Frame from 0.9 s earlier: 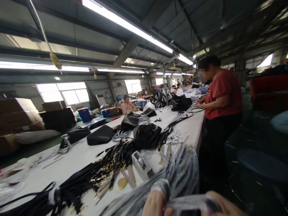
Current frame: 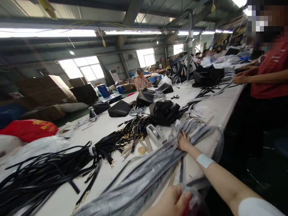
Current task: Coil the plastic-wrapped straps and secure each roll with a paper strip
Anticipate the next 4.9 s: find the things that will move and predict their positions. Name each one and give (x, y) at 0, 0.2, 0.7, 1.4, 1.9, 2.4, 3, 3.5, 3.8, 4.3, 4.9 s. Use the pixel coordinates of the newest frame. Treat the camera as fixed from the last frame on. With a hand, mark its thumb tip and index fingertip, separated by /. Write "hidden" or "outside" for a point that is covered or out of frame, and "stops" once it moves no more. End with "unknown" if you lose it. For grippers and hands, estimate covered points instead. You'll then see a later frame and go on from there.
plastic-wrapped strap: hidden hidden (187, 180) (194, 191) (167, 172) (184, 193) (162, 180) (155, 180) (145, 178) (139, 190) (144, 212)
right hand: (174, 144)/(175, 138) (172, 143)/(174, 135) (193, 198)/(184, 182) (205, 187)/(194, 166) outside (200, 204)/(196, 199) (167, 181)/(165, 188) (159, 182)/(160, 178) (144, 180)/(147, 174) (136, 156)/(138, 157) (144, 146)/(145, 143)

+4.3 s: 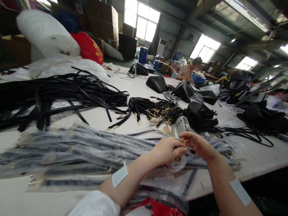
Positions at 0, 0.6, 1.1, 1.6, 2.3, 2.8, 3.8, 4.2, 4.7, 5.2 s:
plastic-wrapped strap: (178, 161) (171, 176) (168, 180) (169, 180) (170, 145) (171, 145) (179, 157) (185, 159) (183, 156) (184, 165)
white paper strip: hidden hidden (165, 129) (165, 128) (186, 121) (177, 145) (184, 141) (191, 146) (184, 144) (187, 148)
left hand: (187, 154)/(187, 154) (186, 175)/(181, 172) (187, 176)/(180, 174) (188, 177)/(182, 173) (174, 135)/(174, 137) (175, 134)/(176, 136) (186, 147)/(182, 148) (189, 149)/(188, 151) (186, 148)/(182, 151) (187, 156)/(184, 149)
right hand: (184, 136)/(177, 136) (169, 129)/(171, 127) (167, 131)/(169, 129) (168, 130)/(170, 128) (184, 127)/(179, 127) (179, 148)/(182, 153) (184, 137)/(184, 144) (186, 141)/(186, 148) (189, 145)/(183, 147) (185, 152)/(186, 155)

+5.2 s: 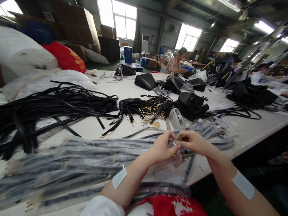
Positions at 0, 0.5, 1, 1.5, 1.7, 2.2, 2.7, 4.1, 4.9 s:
plastic-wrapped strap: (177, 155) (165, 146) (170, 143) (171, 145) (171, 144) (170, 141) (169, 138) (173, 139) (176, 136)
white paper strip: (178, 139) (172, 142) (171, 139) (173, 141) (173, 140) (172, 138) (171, 135) (174, 137) (176, 134)
piece of clear tape: hidden hidden hidden hidden (189, 128) (188, 132) (174, 137) hidden hidden
left hand: (179, 146)/(175, 140) (172, 138)/(173, 137) (174, 134)/(172, 135) (175, 136)/(173, 137) (175, 136)/(173, 137) (173, 133)/(172, 133) (169, 132)/(169, 129) (175, 137)/(168, 124) (177, 139)/(177, 133)
right hand: (176, 143)/(178, 145) (180, 146)/(171, 139) (186, 121)/(186, 121) (188, 124)/(187, 124) (191, 125)/(190, 127) (188, 130)/(189, 134) (177, 138)/(176, 141) (171, 141)/(173, 144) (180, 136)/(178, 132)

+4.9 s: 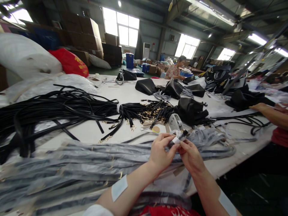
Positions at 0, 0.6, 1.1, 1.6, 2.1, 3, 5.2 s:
plastic-wrapped strap: (176, 142) (171, 146) (165, 157) (166, 162) (214, 133) (206, 136) (206, 136)
white paper strip: (176, 140) (170, 139) (168, 146) hidden hidden hidden hidden
left hand: (177, 145)/(177, 139) (173, 144)/(169, 133) (169, 137)/(170, 136) (177, 145)/(177, 151) (175, 156)/(173, 152) (177, 179)/(174, 172) (145, 116)/(151, 116)
right hand: (180, 142)/(178, 138) (181, 145)/(179, 139) (167, 150)/(167, 147) (169, 164)/(170, 157) (226, 126)/(228, 130) (213, 154)/(212, 155) unknown

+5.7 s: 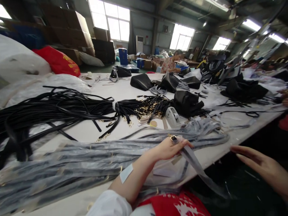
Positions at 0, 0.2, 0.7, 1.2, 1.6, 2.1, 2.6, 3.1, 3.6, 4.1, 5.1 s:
plastic-wrapped strap: (188, 154) (191, 159) (194, 152) (177, 147) (194, 144) (180, 149) (189, 155) (186, 145) (181, 145) (176, 144) (187, 154)
left hand: (188, 141)/(194, 148) (196, 150)/(201, 156) (197, 150)/(199, 155) (178, 131)/(180, 127) (194, 148)/(192, 161) (181, 138)/(181, 140) (183, 136)/(196, 158) (188, 148)/(177, 149) (171, 127)/(186, 145) (173, 131)/(180, 131) (189, 154)/(179, 165)

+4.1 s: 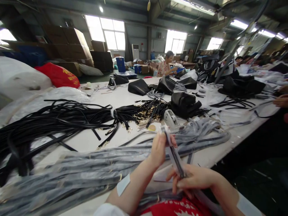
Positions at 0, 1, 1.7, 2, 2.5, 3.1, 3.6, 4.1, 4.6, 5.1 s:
plastic-wrapped strap: (171, 147) (183, 156) (178, 138) (180, 153) (179, 152) (160, 135) (162, 136) (164, 136) (164, 137) (170, 142)
white paper strip: hidden hidden hidden hidden hidden (162, 174) (162, 174) (175, 165) (177, 160) (181, 145)
left hand: (166, 134)/(174, 134) (184, 157)/(176, 169) (166, 129)/(167, 127) (183, 152)/(184, 142) (184, 148)/(186, 146) (156, 124)/(159, 123) (157, 124)/(160, 124) (159, 125)/(162, 125) (159, 124)/(162, 126) (167, 130)/(170, 131)

